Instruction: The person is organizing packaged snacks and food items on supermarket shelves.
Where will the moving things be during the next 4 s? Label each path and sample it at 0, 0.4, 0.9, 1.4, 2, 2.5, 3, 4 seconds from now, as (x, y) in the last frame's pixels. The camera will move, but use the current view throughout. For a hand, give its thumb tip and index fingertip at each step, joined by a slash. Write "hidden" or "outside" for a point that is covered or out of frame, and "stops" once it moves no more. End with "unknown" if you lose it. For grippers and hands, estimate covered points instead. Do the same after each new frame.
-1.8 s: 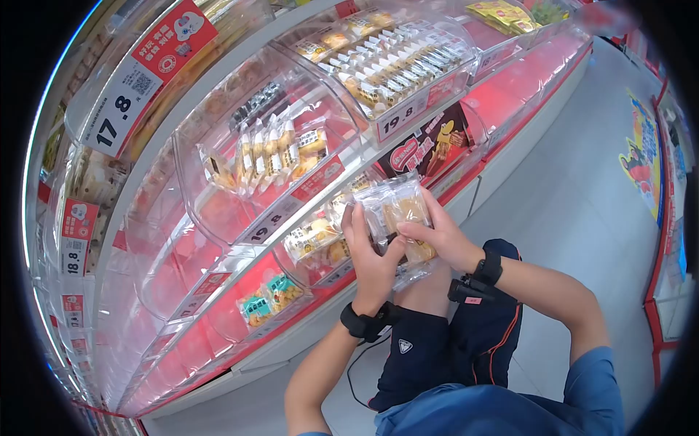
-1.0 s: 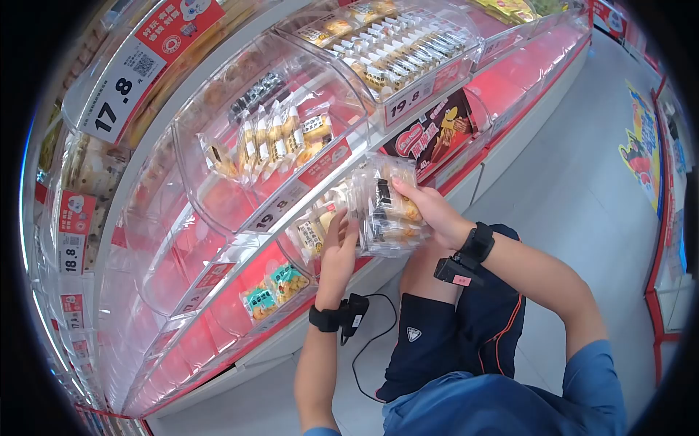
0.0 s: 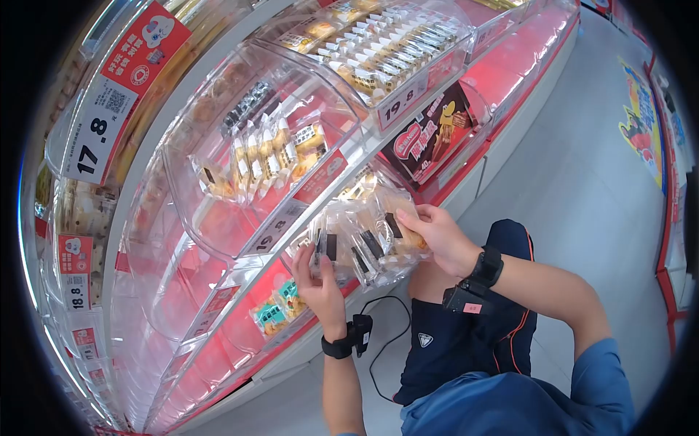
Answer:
bunch of clear-wrapped cake packets: (363, 235) (351, 249) (360, 225) (355, 210) (355, 212) (342, 221) (360, 216) (360, 216)
stack of wrapped yellow cake packets: (251, 161) (251, 161) (251, 161) (251, 161) (251, 161) (251, 161) (251, 161) (265, 160)
left hand: (325, 260)/(315, 246) (317, 272)/(305, 264) (387, 285)/(343, 248) (361, 249)/(343, 214) (343, 224)/(325, 198) (334, 242)/(316, 208) (355, 251)/(353, 234) (277, 131)/(232, 137)
right hand: (398, 211)/(400, 213) (387, 220)/(390, 219) (374, 204)/(392, 192) (370, 221)/(380, 167) (370, 227)/(369, 188) (349, 204)/(355, 180) (421, 209)/(418, 196) (586, 318)/(583, 318)

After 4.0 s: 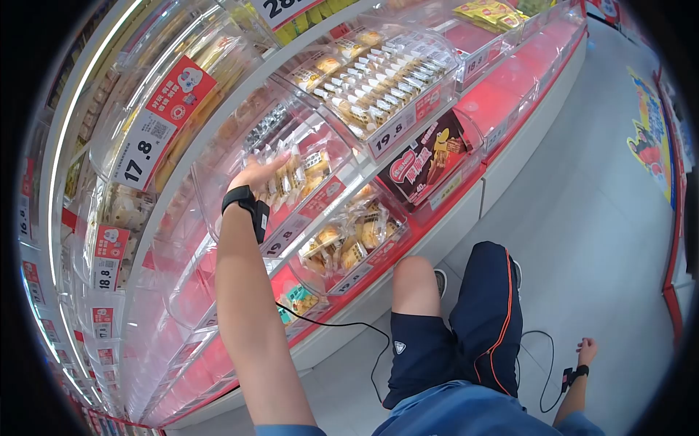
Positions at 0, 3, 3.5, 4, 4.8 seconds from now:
stack of wrapped yellow cake packets: (280, 180) hidden (305, 276) (406, 307) (360, 225)
left hand: (290, 156)/(252, 158) (268, 203)/(228, 160) (321, 315)/(300, 289) (409, 337)/(421, 335) (374, 253)/(369, 214)
right hand: (585, 337)/(582, 338) (582, 325)/(578, 325) (558, 238)/(534, 234) (448, 258)/(412, 282) (399, 223)/(395, 215)

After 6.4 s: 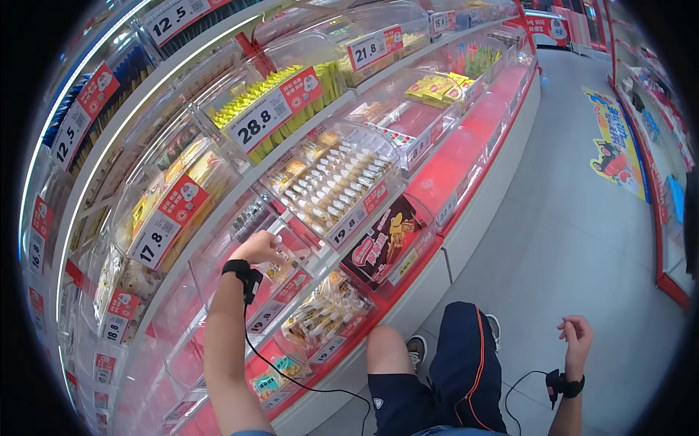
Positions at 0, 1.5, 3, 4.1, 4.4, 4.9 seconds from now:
yellow cake packet with white label: (278, 262) (419, 301) (384, 358) (228, 293) (213, 278) (225, 299)
left hand: (284, 265)/(272, 253) (318, 329)/(302, 309) (351, 364)/(348, 356) (219, 306)/(212, 283) (205, 298)/(205, 283) (224, 315)/(226, 298)
right hand: (568, 322)/(563, 320) (454, 312)/(446, 298) (413, 340)/(405, 337) (250, 297)/(243, 276) (236, 285)/(236, 273) (238, 321)/(242, 296)

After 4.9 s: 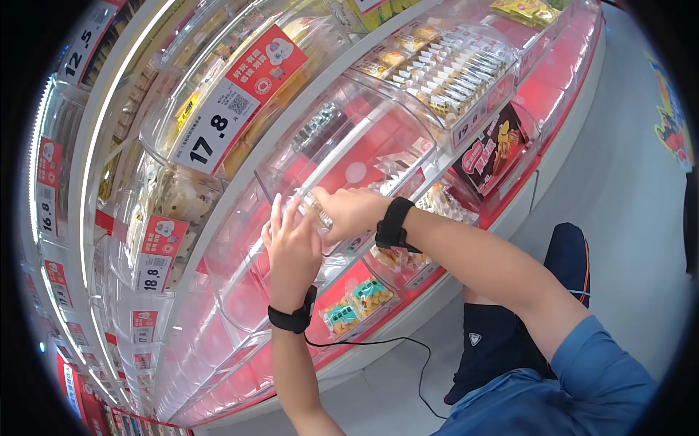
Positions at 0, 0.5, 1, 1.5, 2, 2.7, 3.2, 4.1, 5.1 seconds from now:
stack of wrapped yellow cake packets: (413, 242) (413, 242) (413, 242) (413, 242) (413, 242) (418, 235) (434, 253) (342, 199) (327, 200)
yellow cake packet with white label: (313, 210) (326, 216) (324, 219) (325, 214) (329, 214) (331, 214) (323, 216) (307, 212) (302, 216)
left hand: (310, 233)/(312, 210) (334, 246)/(332, 225) (335, 244)/(332, 228) (336, 244)/(333, 226) (334, 241)/(335, 225) (335, 241)/(336, 224) (338, 241)/(333, 226) (339, 241)/(332, 227) (338, 243)/(332, 215)
right hand: (328, 239)/(331, 207) (378, 217)/(376, 212) (444, 237)/(435, 202) (420, 212)/(441, 189) (430, 212)/(442, 188) (440, 226)/(423, 203) (445, 239)/(435, 232) (360, 183)/(336, 195) (352, 208)/(345, 174)

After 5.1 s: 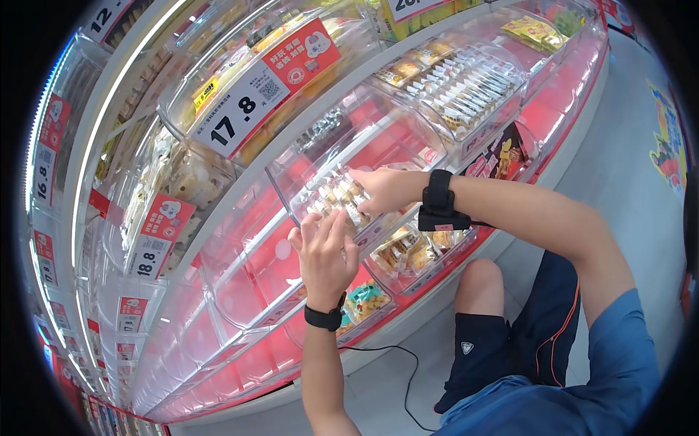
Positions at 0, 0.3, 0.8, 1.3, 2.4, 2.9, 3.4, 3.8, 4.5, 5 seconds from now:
stack of wrapped yellow cake packets: (341, 198) (345, 199) (313, 224) stops
clear-wrapped cake packet: hidden hidden hidden hidden hidden (331, 177) (339, 199) (347, 197) stops
small bunch of yellow cake packets: hidden hidden hidden hidden hidden hidden hidden (419, 234) (418, 233) (412, 173)
left hand: (346, 242)/(343, 214) (357, 232)/(349, 205) (398, 216)/(372, 188) (392, 217)/(373, 188) (374, 245)/(346, 218) (363, 249)/(342, 213) (369, 243)/(352, 197) stops
right hand: (362, 209)/(355, 176) (363, 193)/(362, 176) (422, 194)/(409, 195) (416, 211)/(412, 200) (313, 217)/(327, 193) (348, 170)/(357, 153) (365, 210)/(368, 205) (429, 254)/(427, 241) (420, 236)/(433, 227) (435, 187)/(435, 162)

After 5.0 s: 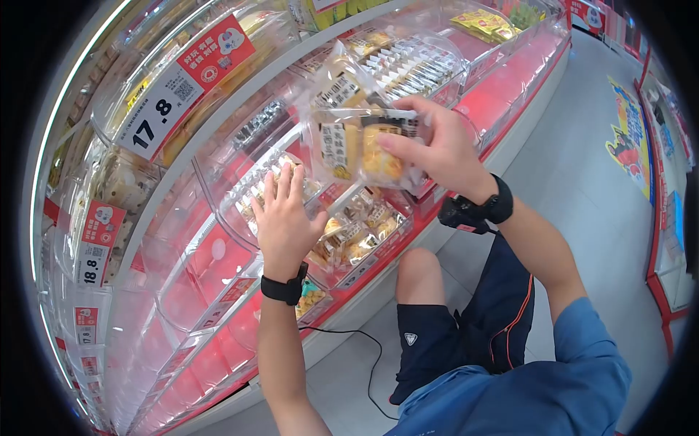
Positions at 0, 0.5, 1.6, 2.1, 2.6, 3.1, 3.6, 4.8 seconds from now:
small bunch of yellow cake packets: (358, 129) (302, 105) (307, 150) (313, 141) (310, 160) (311, 157) (311, 157) hidden
left hand: (318, 212)/(299, 169) (316, 213)/(297, 168) (329, 205)/(291, 160) (331, 198)/(309, 172) (337, 195)/(311, 158) (339, 186)/(319, 152) (338, 186)/(319, 152) (337, 189)/(311, 151)
right hand: (383, 143)/(385, 121) (309, 135)/(325, 112) (295, 129)/(309, 141) (332, 139)/(332, 134) (322, 161)/(330, 158) (364, 215)/(366, 205) (353, 197)/(350, 185) (319, 138)/(304, 87)

